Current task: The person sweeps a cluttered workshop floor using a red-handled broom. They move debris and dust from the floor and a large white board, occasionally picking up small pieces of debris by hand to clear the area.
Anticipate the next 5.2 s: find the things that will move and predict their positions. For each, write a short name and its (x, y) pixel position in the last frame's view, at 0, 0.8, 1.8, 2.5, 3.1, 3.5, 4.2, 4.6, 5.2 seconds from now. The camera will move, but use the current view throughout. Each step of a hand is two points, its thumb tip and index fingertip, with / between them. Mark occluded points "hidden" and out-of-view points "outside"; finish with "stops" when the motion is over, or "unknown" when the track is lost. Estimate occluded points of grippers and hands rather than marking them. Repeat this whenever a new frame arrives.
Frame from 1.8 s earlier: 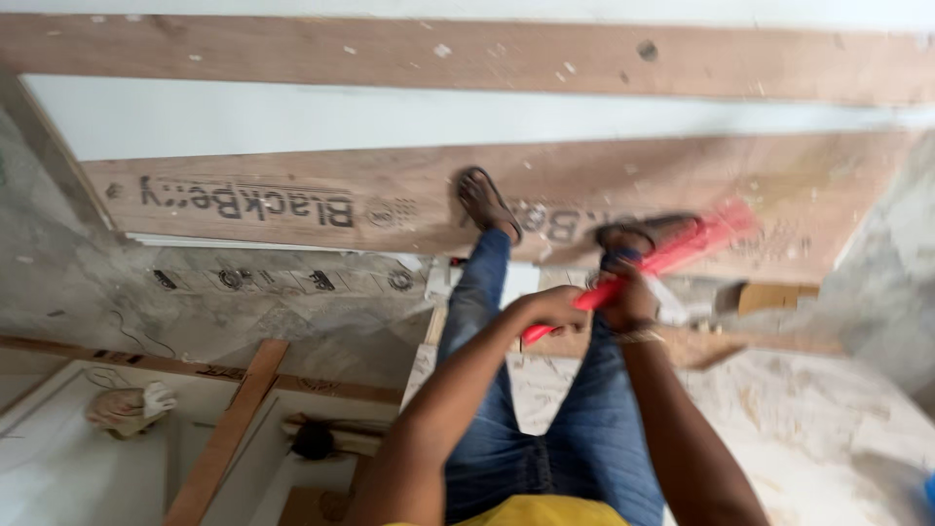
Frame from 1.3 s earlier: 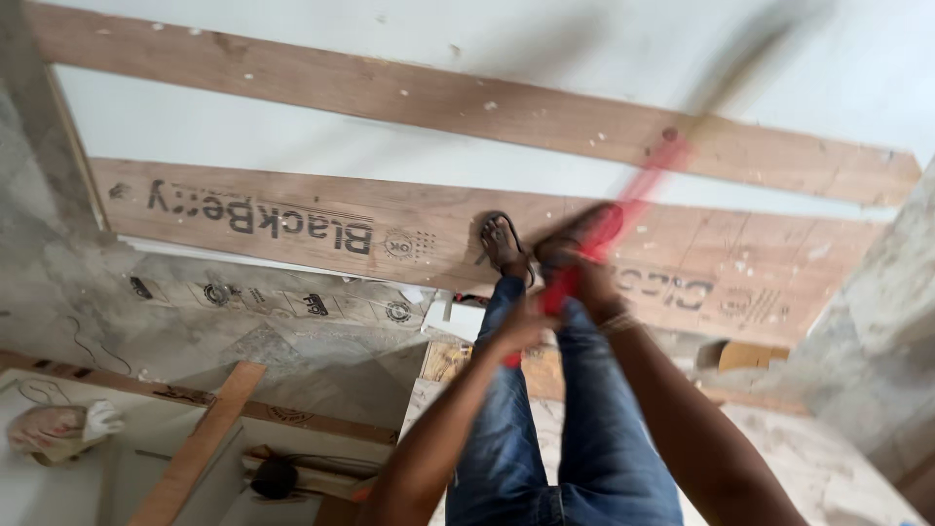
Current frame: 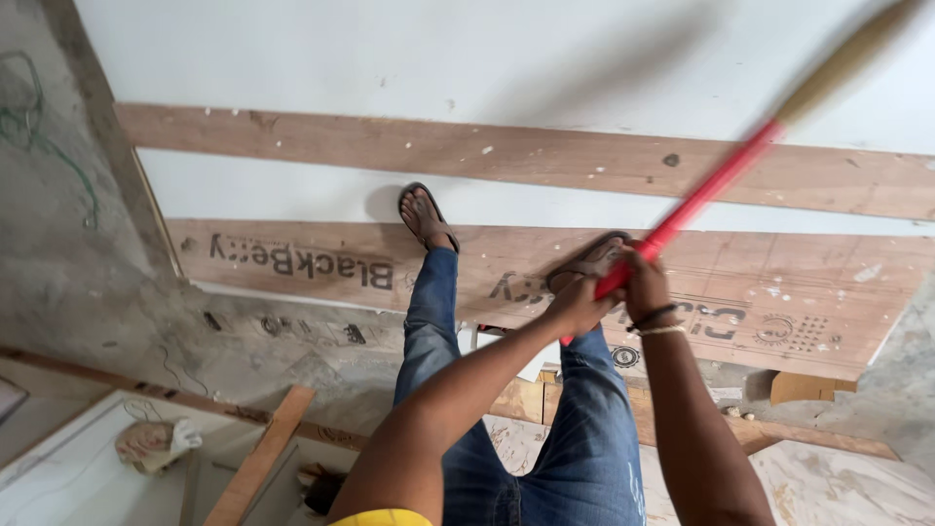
red-handled grass broom: (738, 161) (565, 188) (670, 184) (128, 49) (449, 101) outside (682, 160) (587, 93) (702, 168)
left hand: (624, 294)/(607, 295) (465, 282)/(464, 273) (561, 217)/(544, 213) (241, 169)/(260, 170) (386, 145)/(395, 127) (218, 108)/(227, 121) (560, 186)/(553, 191) (521, 290)/(515, 293) (529, 244)/(519, 247)
right hand: (626, 248)/(623, 241) (490, 241)/(484, 249) (577, 179)/(562, 178) (192, 157)/(212, 149) (403, 89)/(399, 102) (151, 74)/(155, 62) (615, 142)/(610, 148) (520, 195)/(529, 189) (611, 185)/(605, 183)

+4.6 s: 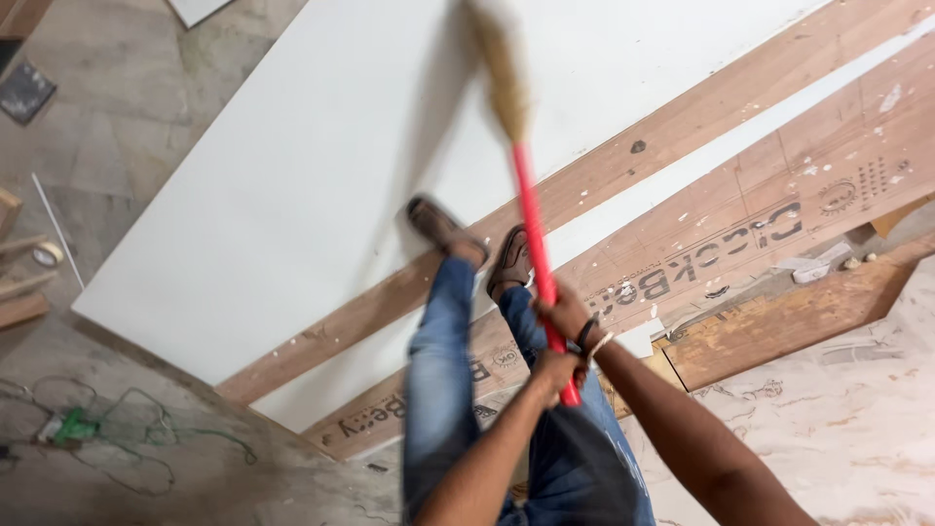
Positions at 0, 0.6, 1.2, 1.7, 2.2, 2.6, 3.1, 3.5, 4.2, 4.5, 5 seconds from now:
red-handled grass broom: (524, 175) (658, 187) outside (837, 74) outside outside outside outside outside outside outside
left hand: (589, 355)/(586, 361) (576, 373)/(569, 370) outside (815, 307)/(803, 315) (921, 204)/(910, 214) (809, 186)/(798, 189) (928, 78)/(880, 74) (788, 133)/(795, 142) (867, 88)/(844, 87) (920, 90)/(915, 87) outside
right hand: (535, 291)/(537, 277) (598, 247)/(592, 245) outside/(910, 17) (772, 174)/(760, 176) (878, 81)/(873, 79) (813, 87)/(785, 97) outside (689, 94)/(723, 65) (795, 45)/(791, 44) (852, 53)/(824, 51) outside

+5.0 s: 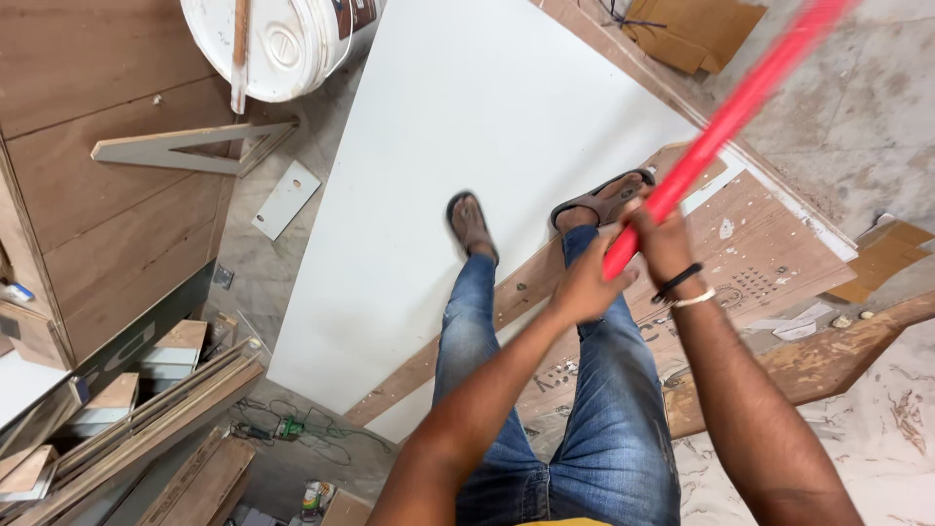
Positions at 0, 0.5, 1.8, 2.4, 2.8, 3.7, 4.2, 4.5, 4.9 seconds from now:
red-handled grass broom: (782, 58) (454, 134) (581, 278) (713, 204) (514, 489) (617, 344) (625, 366) (570, 471) (754, 213)
left hand: (634, 274)/(611, 233) (536, 248)/(536, 234) (478, 365)/(471, 367) (552, 335)/(559, 306) (441, 213)/(422, 211) unknown
right hand: (624, 212)/(629, 201) (484, 230)/(497, 211) (525, 297)/(518, 296) (617, 271)/(622, 254) (534, 492)/(544, 508) (630, 417)/(630, 420) (538, 417)/(533, 402) (546, 424)/(541, 416) (630, 290)/(610, 277)

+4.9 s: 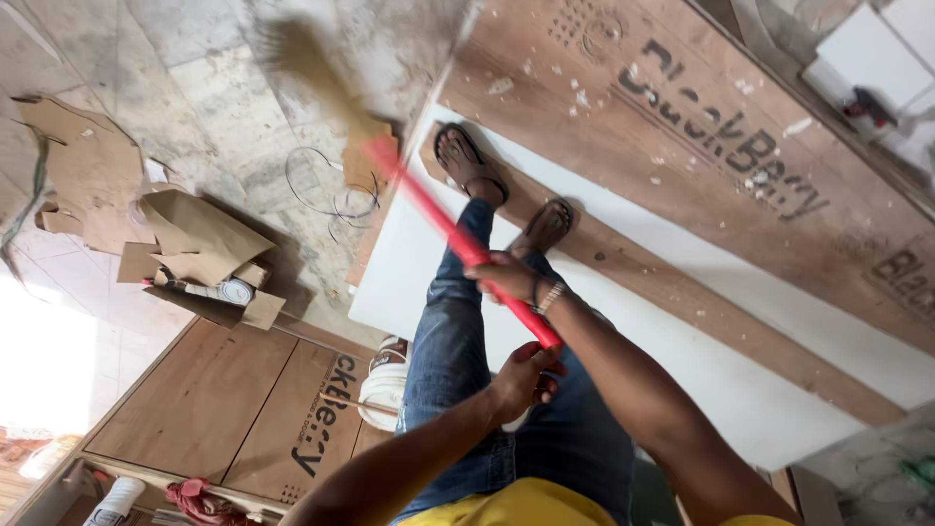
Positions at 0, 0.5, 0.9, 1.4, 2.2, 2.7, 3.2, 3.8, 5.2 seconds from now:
red-handled grass broom: (402, 178) (599, 144) (716, 238) (274, 301) outside outside outside outside outside
left hand: (560, 344)/(562, 352) (587, 307)/(590, 319) (544, 258)/(537, 265) (498, 367)/(509, 366) (542, 456)/(554, 438) (620, 439)/(638, 410) outside outside outside
right hand: (471, 275)/(472, 279) (578, 243)/(573, 250) (602, 227)/(588, 233) (423, 374)/(412, 336) outside (677, 509)/(669, 494) outside outside outside

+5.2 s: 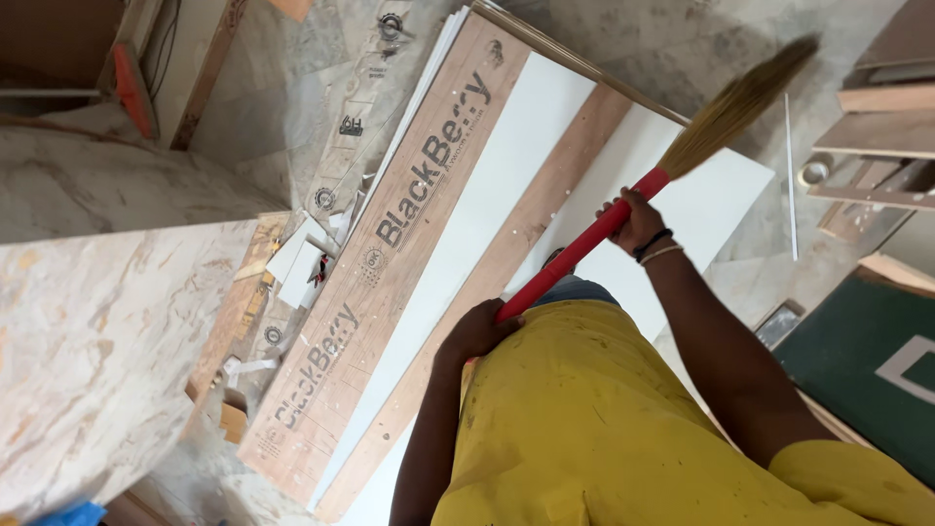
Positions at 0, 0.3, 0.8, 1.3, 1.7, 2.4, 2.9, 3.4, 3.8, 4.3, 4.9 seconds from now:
red-handled grass broom: (646, 187) (604, 193) (569, 158) outside (458, 210) (439, 291) (566, 17) outside (393, 407) (273, 235) outside
left hand: (523, 320)/(509, 319) (502, 317)/(492, 327) (461, 292)/(456, 297) (523, 165)/(512, 157) (476, 259)/(471, 264) (493, 215)/(505, 222) (537, 152)/(529, 140) outside (425, 365)/(425, 365) (371, 355)/(368, 353) (460, 515)/(469, 518)
right hand: (621, 187)/(617, 195) (582, 191)/(581, 197) (540, 180)/(540, 184) (555, 80)/(556, 82) (623, 70)/(620, 83) (583, 91)/(587, 101) (521, 156)/(505, 156) (499, 75)/(508, 79) (423, 258)/(433, 240) (326, 297)/(345, 301) (295, 296)/(311, 286)

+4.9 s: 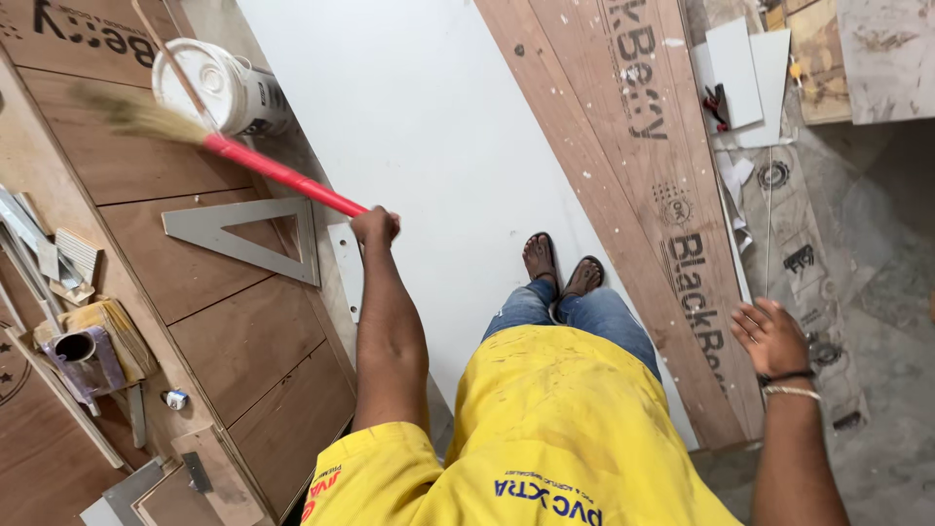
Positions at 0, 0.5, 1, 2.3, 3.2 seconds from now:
red-handled grass broom: (241, 155) (622, 220) (563, 83) outside outside
left hand: (392, 216)/(382, 217) (564, 252)/(564, 237) (464, 108)/(463, 98) outside outside
right hand: (771, 296)/(755, 293) (679, 233)/(655, 251) (685, 99)/(686, 117) outside outside

